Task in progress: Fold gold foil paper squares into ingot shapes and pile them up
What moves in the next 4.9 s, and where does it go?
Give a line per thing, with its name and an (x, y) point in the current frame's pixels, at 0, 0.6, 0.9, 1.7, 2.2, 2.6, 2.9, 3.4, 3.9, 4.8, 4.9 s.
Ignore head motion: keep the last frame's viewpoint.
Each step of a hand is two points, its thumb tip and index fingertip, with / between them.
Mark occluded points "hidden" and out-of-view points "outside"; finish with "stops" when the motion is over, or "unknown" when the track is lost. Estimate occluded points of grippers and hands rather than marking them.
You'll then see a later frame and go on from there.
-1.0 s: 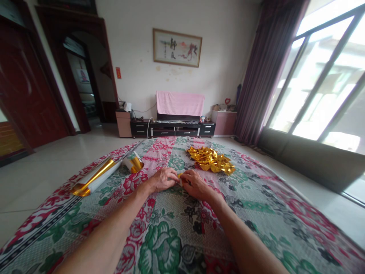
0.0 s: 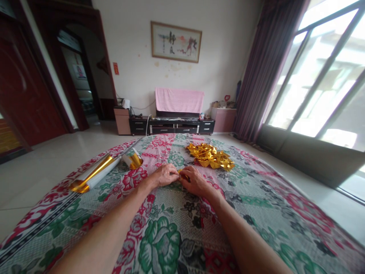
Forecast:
right hand: (182, 179)/(179, 177) (184, 180)/(179, 178) (184, 180)/(179, 178) (183, 179)/(179, 179) (181, 179)/(179, 177) (181, 180)/(179, 177) (181, 180)/(179, 177) (181, 180)/(178, 175) (182, 180)/(179, 176) (188, 176)/(184, 171) (188, 176)/(184, 170)

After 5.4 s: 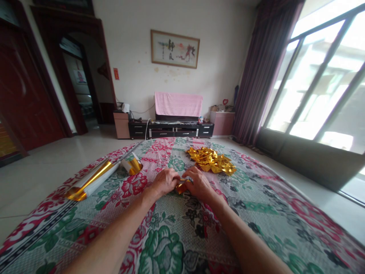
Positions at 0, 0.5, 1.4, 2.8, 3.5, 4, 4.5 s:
left hand: (176, 180)/(179, 181) (176, 181)/(180, 183) (177, 182)/(183, 184) (180, 192)/(182, 191) (180, 187)/(184, 190) stops
right hand: (189, 182)/(183, 177) (188, 182)/(183, 185) (187, 183)/(184, 186) (190, 188)/(185, 187) (189, 182)/(185, 184) (186, 183)/(184, 187) (187, 190)/(183, 191)

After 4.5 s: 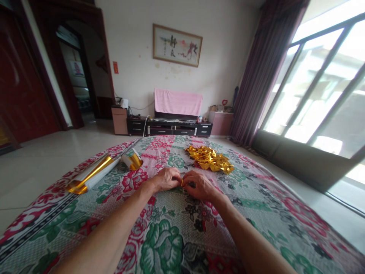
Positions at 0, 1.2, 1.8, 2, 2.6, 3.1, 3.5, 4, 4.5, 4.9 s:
right hand: (187, 187)/(183, 188) (186, 184)/(184, 187) (187, 185)/(184, 188) (187, 184)/(185, 187) (186, 180)/(186, 185) stops

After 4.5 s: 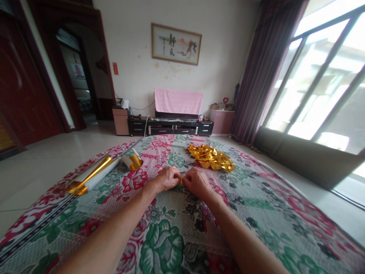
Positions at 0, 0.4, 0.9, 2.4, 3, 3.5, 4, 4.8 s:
right hand: (186, 178)/(186, 183) (186, 178)/(186, 183) (186, 179)/(187, 182) (182, 179)/(186, 183) (195, 175)/(189, 174) (189, 177)/(185, 176) stops

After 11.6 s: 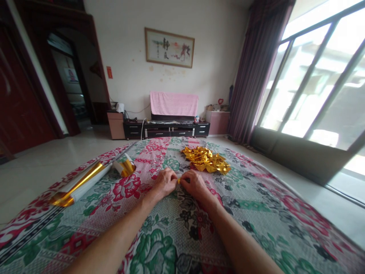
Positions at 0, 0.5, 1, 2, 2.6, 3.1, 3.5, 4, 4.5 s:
left hand: (174, 179)/(175, 181) (172, 180)/(176, 180) (172, 180)/(178, 182) (171, 179)/(173, 180) (172, 182)/(176, 187) (173, 179)/(176, 184) (172, 177)/(178, 175) (171, 175)/(178, 174) (171, 175)/(176, 171)

